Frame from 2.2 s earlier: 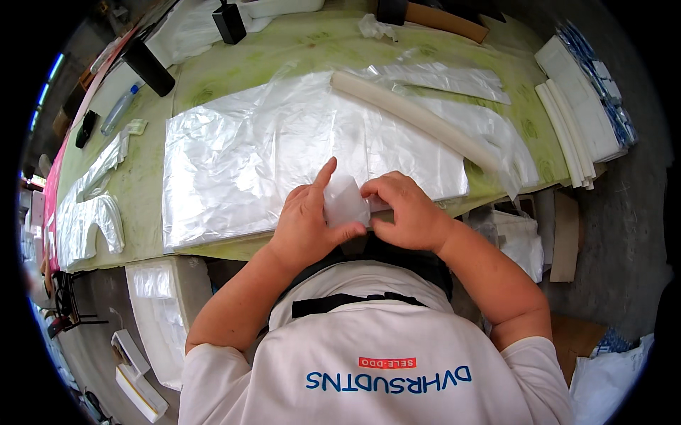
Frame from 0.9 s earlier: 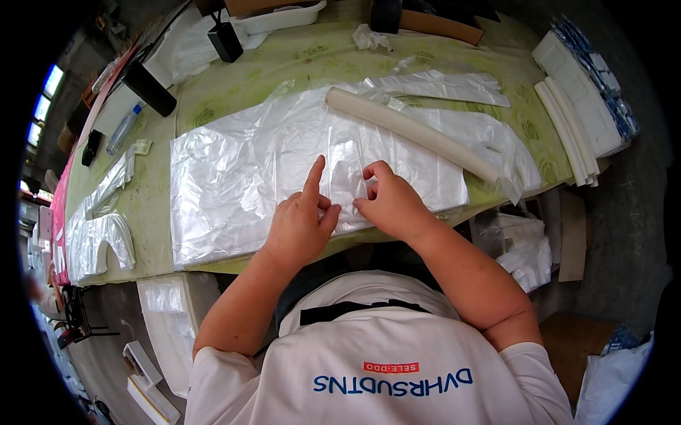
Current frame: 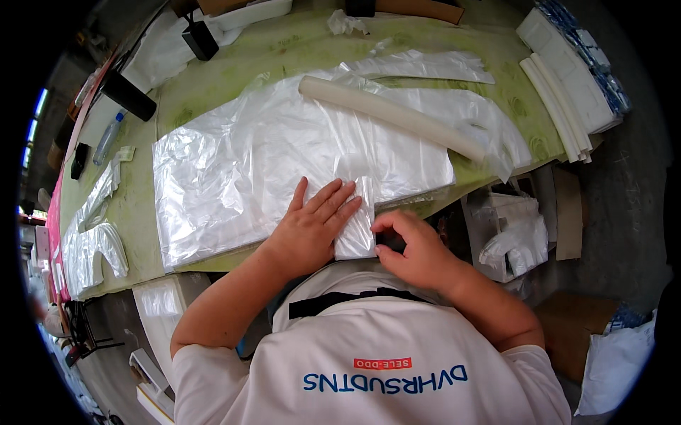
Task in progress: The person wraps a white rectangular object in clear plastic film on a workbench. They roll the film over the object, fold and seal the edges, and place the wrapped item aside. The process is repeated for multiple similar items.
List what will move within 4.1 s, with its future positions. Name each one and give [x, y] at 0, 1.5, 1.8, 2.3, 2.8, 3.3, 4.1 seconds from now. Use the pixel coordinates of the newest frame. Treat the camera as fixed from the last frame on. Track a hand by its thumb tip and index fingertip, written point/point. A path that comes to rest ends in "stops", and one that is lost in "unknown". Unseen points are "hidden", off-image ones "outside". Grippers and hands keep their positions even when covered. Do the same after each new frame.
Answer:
clear plastic apron: [354, 212] [357, 180] [352, 172] [353, 250] [349, 256] [165, 315] hidden
left hand: [332, 239]/[356, 200] [362, 214]/[357, 168] [366, 251]/[359, 214] [352, 237]/[360, 228] [339, 261]/[339, 254] [157, 322]/[156, 317] [188, 330]/[187, 323]
right hand: [380, 247]/[374, 225] [372, 183]/[376, 171] [371, 184]/[365, 155] [370, 242]/[369, 216] [361, 243]/[363, 228] [353, 249]/[347, 240] [389, 213]/[385, 207]

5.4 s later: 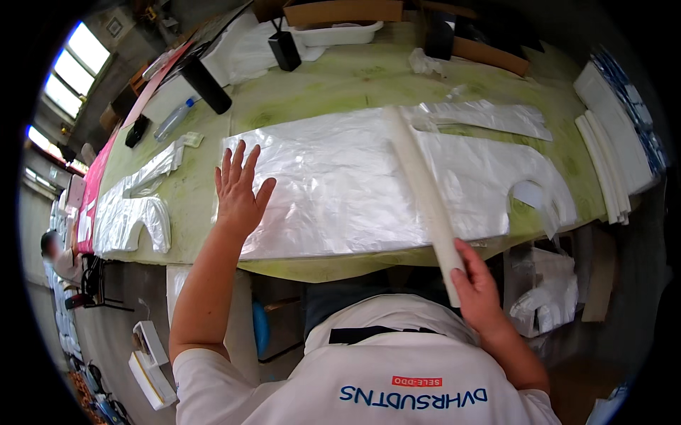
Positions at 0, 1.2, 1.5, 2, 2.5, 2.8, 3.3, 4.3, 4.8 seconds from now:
white rolling tube: [428, 200] [418, 201] [418, 201] [418, 201] [418, 201] [418, 201] [418, 201] [322, 188] [248, 207]
clear plastic apron: [367, 186] [435, 187] [444, 186] [469, 186] [345, 170] [314, 183] [315, 189] [298, 182] [242, 186]
left hand: [272, 181]/[257, 149] [436, 248]/[437, 213] [448, 263]/[460, 229] [516, 176]/[512, 170] [228, 142]/[241, 136] [216, 184]/[218, 182] [382, 184]/[381, 164] [360, 239]/[358, 201] [268, 225]/[241, 192]
right hand: [452, 273]/[455, 243] [522, 223]/[540, 198] [561, 197]/[577, 179] [551, 221]/[569, 173] [521, 226]/[524, 209] [496, 234]/[499, 220] [461, 256]/[462, 245] [410, 299]/[407, 292] [418, 297]/[414, 290]

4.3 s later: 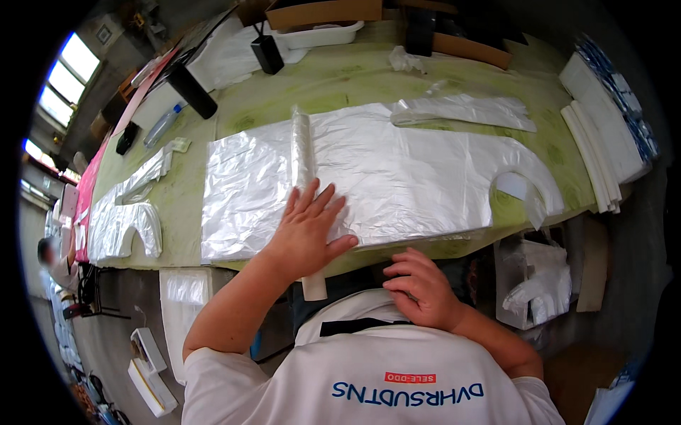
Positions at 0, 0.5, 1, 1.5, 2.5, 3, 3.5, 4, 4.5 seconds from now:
white rolling tube: [304, 186] [235, 207] [218, 219] [276, 222] [336, 245] [336, 242] [342, 238] [333, 241] [330, 234]
clear plastic apron: [282, 181] [230, 187] [216, 193] [272, 194] [335, 220] [331, 214] [337, 219] [329, 213] [324, 210]
left hand: [343, 235]/[340, 198] [255, 224]/[228, 193] [233, 241]/[208, 206] [278, 235]/[258, 197] [342, 303]/[320, 264] [336, 295]/[322, 258] [357, 293]/[328, 255] [341, 298]/[326, 260] [334, 288]/[362, 281]
right hand: [394, 293]/[390, 286] [403, 291]/[398, 283] [404, 288]/[400, 282] [382, 279]/[375, 254] [355, 273]/[356, 270] [360, 266]/[348, 254] [357, 273]/[363, 273] [353, 270]/[350, 270] [353, 268]/[338, 264]

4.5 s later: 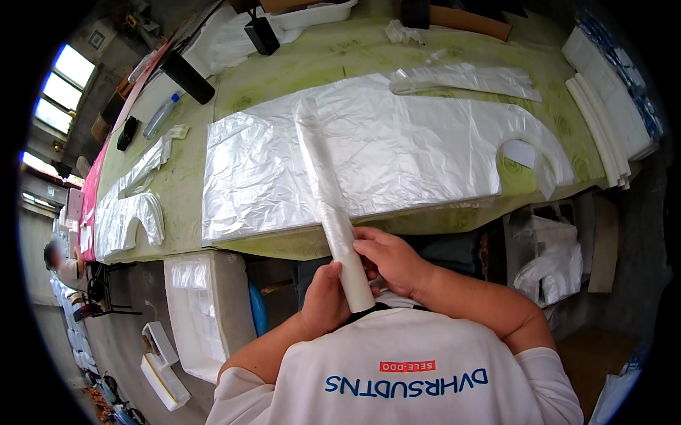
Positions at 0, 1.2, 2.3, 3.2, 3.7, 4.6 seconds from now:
white rolling tube: [331, 207] [311, 189] [356, 187] [353, 192] [364, 198] [460, 227]
clear plastic apron: [325, 183] [313, 184] [352, 183] [350, 188] [354, 188] [316, 146]
left hand: [337, 264]/[366, 256] [280, 136]/[247, 131] [290, 125]/[292, 125] [275, 131]/[300, 130] [293, 126]/[295, 128] [348, 227]/[344, 161]
right hand: [356, 242]/[341, 239] [375, 262]/[366, 229] [417, 266]/[414, 226] [419, 271]/[414, 233] [403, 274]/[410, 223] [495, 309]/[503, 270]

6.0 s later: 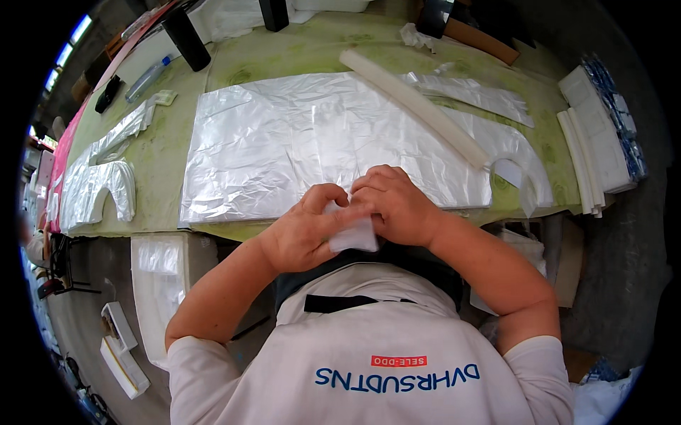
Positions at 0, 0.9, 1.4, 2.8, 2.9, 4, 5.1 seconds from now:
clear plastic apron: [347, 207] [343, 147] [359, 174] [380, 169] [380, 169] [367, 254] [178, 287]
left hand: [333, 245]/[366, 208] [362, 212]/[353, 148] [359, 230]/[363, 167] [374, 198]/[376, 160] [374, 199]/[375, 161] [355, 260]/[353, 251] [166, 286]/[167, 279]
right hand: [365, 216]/[357, 204] [357, 174]/[362, 151] [370, 200]/[369, 183] [391, 175]/[392, 160] [390, 175]/[390, 159] [380, 239]/[380, 230] [370, 245]/[370, 237]

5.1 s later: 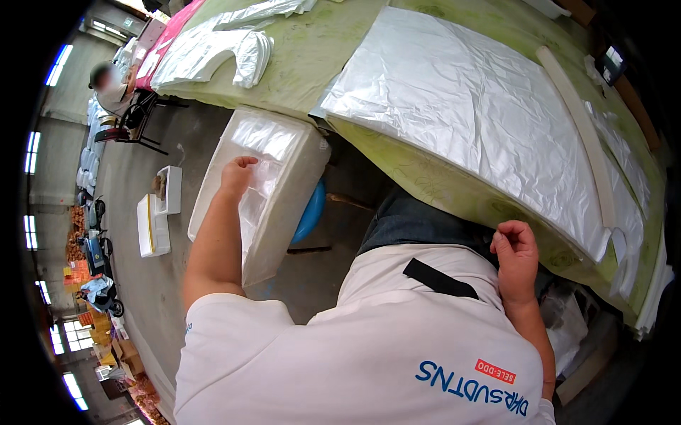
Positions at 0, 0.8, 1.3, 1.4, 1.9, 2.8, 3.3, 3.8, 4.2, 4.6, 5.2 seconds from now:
white rolling tube: [587, 132] [586, 148] [569, 179] [566, 177] [560, 186] [560, 186] [560, 186] [560, 186] [554, 174] [522, 165] [508, 155]
clear plastic apron: hidden [513, 135] [513, 135] [513, 135] [574, 178] [573, 195] [499, 128] [491, 115] [498, 112] [487, 103] [477, 93]
left hand: [250, 168]/[255, 162] [321, 123]/[324, 114] [584, 250]/[602, 245] [586, 250]/[598, 237] [587, 221]/[584, 213] [621, 199]/[617, 178] [478, 50]/[478, 46] [535, 157]/[556, 130] [541, 169]/[561, 143] [557, 169]/[559, 155] [523, 169]/[539, 147]
right hand: [495, 236]/[500, 228] [588, 237]/[600, 211] [531, 266]/[559, 238] [529, 267]/[557, 239] [561, 287]/[578, 273] [618, 222]/[629, 206] [642, 272]/[644, 269] [579, 252]/[591, 239] [533, 236]/[545, 212] [549, 220]/[562, 202] [586, 128]/[594, 129]

